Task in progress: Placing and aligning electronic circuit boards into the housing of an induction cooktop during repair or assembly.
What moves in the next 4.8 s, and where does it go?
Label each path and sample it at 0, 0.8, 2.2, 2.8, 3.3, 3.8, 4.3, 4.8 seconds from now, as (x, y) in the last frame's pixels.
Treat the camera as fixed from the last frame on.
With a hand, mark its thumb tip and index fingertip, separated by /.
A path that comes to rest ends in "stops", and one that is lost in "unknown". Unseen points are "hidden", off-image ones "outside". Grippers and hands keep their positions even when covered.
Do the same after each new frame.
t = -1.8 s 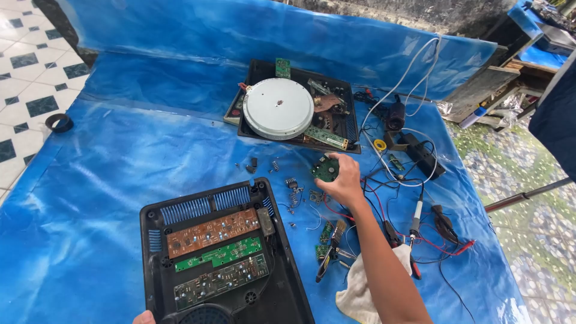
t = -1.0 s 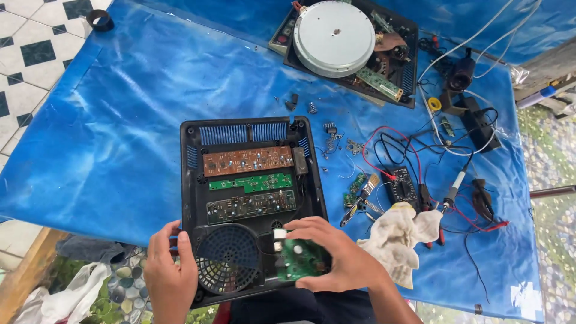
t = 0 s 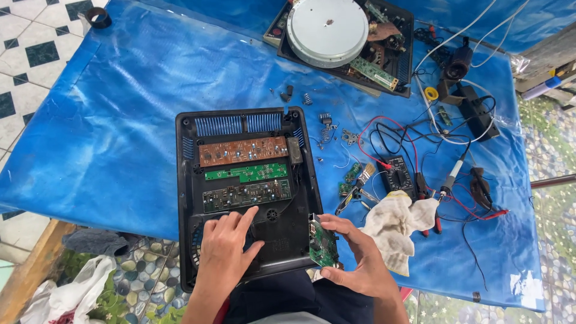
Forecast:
square green circuit board with ports: (322, 243) (287, 247) (272, 242) stops
left hand: (261, 241)/(255, 210) (237, 232)/(232, 217) (245, 257)/(254, 235) (265, 276)/(260, 244) stops
right hand: (320, 270)/(321, 226) (283, 272)/(274, 234) (279, 259)/(272, 255) (283, 268)/(275, 255) (285, 270)/(284, 240) (285, 272)/(286, 241) (287, 272)/(288, 245) (282, 274)/(286, 244)

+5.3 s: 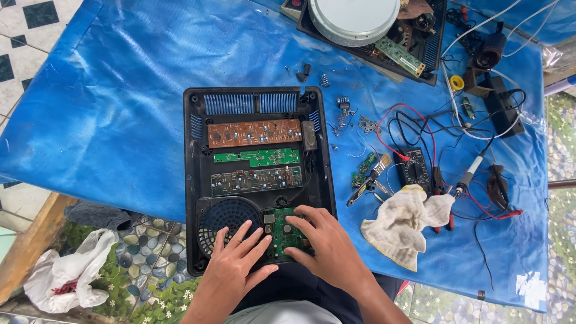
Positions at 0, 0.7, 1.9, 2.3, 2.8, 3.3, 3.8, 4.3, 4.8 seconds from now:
right hand: (286, 249)/(287, 218) (278, 253)/(280, 225) (288, 235)/(291, 213) (287, 233)/(287, 204) (280, 238)/(284, 210) (274, 265)/(273, 219) (275, 258)/(269, 212) (268, 256)/(268, 214) (273, 246)/(265, 208)

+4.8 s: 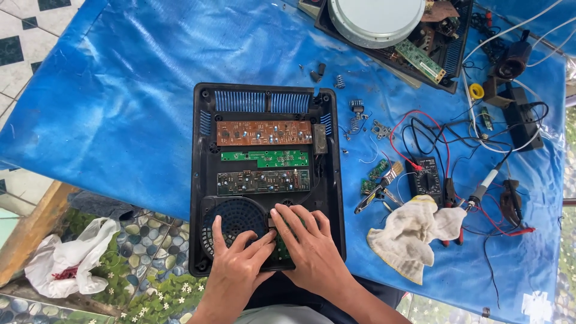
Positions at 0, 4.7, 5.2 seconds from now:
right hand: (278, 252)/(273, 212) (353, 256)/(352, 238) (371, 220)/(381, 220)

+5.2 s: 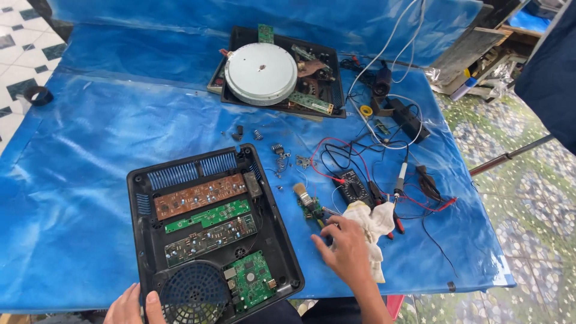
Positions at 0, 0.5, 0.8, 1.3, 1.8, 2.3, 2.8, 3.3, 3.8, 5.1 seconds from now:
small narrow circuit board with red wire: (303, 203) (303, 203) (303, 203) (303, 203) (303, 203) (310, 184) (312, 189) (312, 193) (308, 216) (278, 255)
small paintbrush: (309, 203) (304, 198) (309, 202) (327, 210) (324, 199) stops
small squarish green circuit board: (312, 214) (321, 213) (326, 213) (334, 212) (325, 234) stops
left hand: (152, 288)/(140, 285) (158, 290)/(140, 286) (158, 290)/(143, 287) (158, 289)/(142, 287) (159, 289)/(143, 288) (161, 286)/(145, 285) (161, 286)/(144, 285) (161, 287)/(143, 285) (173, 290)/(149, 276) (278, 258)/(291, 263)
right hand: (313, 237)/(322, 235) (304, 218)/(304, 208) (313, 220)/(310, 211) (348, 211)/(343, 205) (334, 236)/(326, 229) (311, 208)/(315, 190) (311, 194)/(314, 187) (318, 201)/(310, 194) (315, 222)/(309, 215) (288, 264)/(284, 263)

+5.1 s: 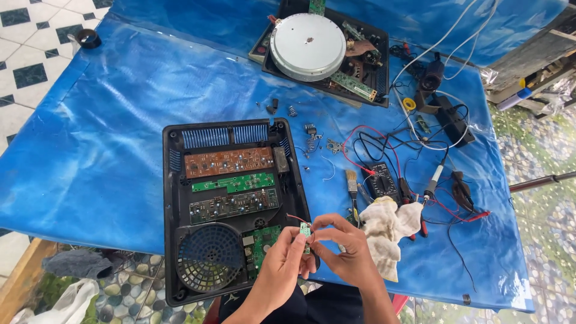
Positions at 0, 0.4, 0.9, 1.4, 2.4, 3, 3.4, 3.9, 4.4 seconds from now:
small narrow circuit board with red wire: (306, 231) (302, 231) (298, 226) (293, 222) (292, 234) (287, 228) (286, 233) (287, 241) (284, 230)
left hand: (302, 235)/(312, 244) (296, 237)/(308, 236) (216, 237)/(218, 222) (170, 229)/(163, 220) (178, 229)/(164, 218) stops
right hand: (312, 243)/(309, 242) (305, 242)/(304, 231) (305, 224)/(299, 216) (295, 211)/(297, 207) (296, 215)/(299, 222) (299, 232)/(285, 217) (292, 230)/(289, 218) (288, 253)/(290, 234) (290, 238)/(294, 234)

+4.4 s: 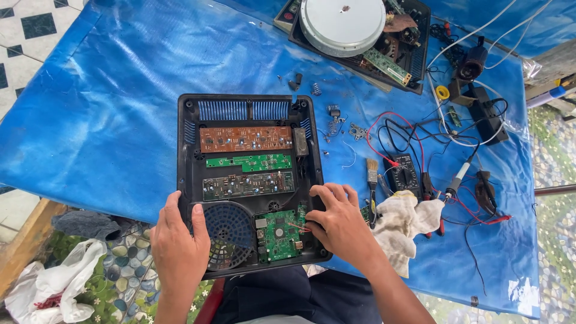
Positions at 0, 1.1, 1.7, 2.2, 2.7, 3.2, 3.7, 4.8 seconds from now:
small narrow circuit board with red wire: (302, 217) (306, 201) (306, 198) (307, 198) (307, 197) stops
right hand: (307, 225)/(312, 222) (310, 217)/(306, 199) (305, 215)/(306, 201) (306, 215)/(308, 199) (307, 215)/(312, 206) (306, 214)/(312, 215) (306, 214)/(310, 215) (308, 212)/(311, 200)

